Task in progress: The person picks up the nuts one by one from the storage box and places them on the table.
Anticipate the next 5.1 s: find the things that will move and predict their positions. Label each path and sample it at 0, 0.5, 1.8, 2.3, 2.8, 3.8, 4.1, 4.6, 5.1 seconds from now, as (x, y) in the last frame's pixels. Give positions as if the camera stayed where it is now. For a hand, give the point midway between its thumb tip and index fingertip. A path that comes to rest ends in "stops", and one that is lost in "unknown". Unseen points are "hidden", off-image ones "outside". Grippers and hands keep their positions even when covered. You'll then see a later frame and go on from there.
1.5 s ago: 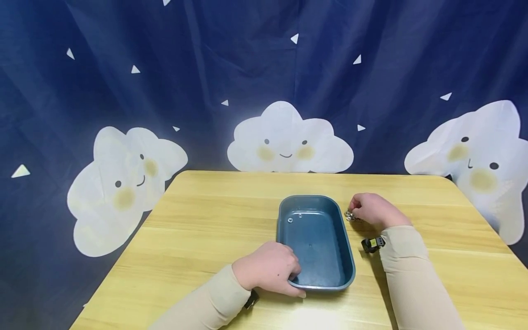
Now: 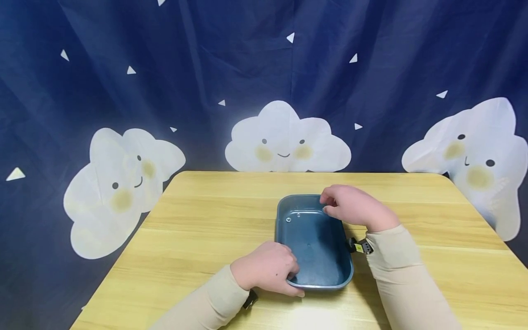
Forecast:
small silver hex nut: (299, 215) (299, 215) hidden hidden (302, 228) (302, 230) (301, 227) (305, 216) (320, 208)
right hand: (323, 208) (303, 214) (300, 225) (303, 227) (305, 228) (305, 234) (302, 232) (306, 220) (322, 210)

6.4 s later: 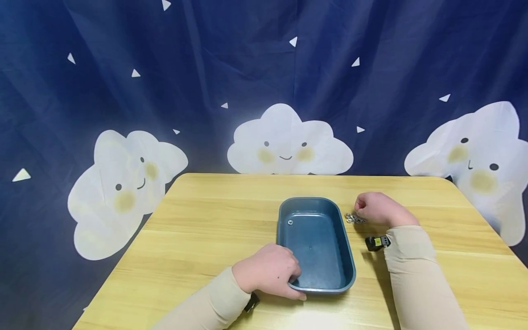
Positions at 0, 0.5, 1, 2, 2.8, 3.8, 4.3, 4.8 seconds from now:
right hand: (358, 213) (360, 217) (358, 215) (340, 207) (303, 221) (294, 231) (299, 235) (302, 238)

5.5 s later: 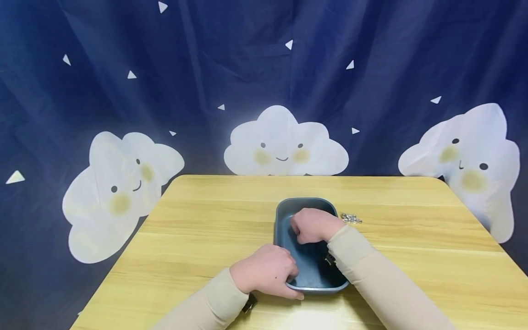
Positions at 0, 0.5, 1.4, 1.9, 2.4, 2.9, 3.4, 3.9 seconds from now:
small silver hex nut: (296, 234) (297, 225) (336, 208) (355, 210) (357, 216) stops
right hand: (299, 237) (299, 227) (338, 209) (357, 210) (359, 215) stops

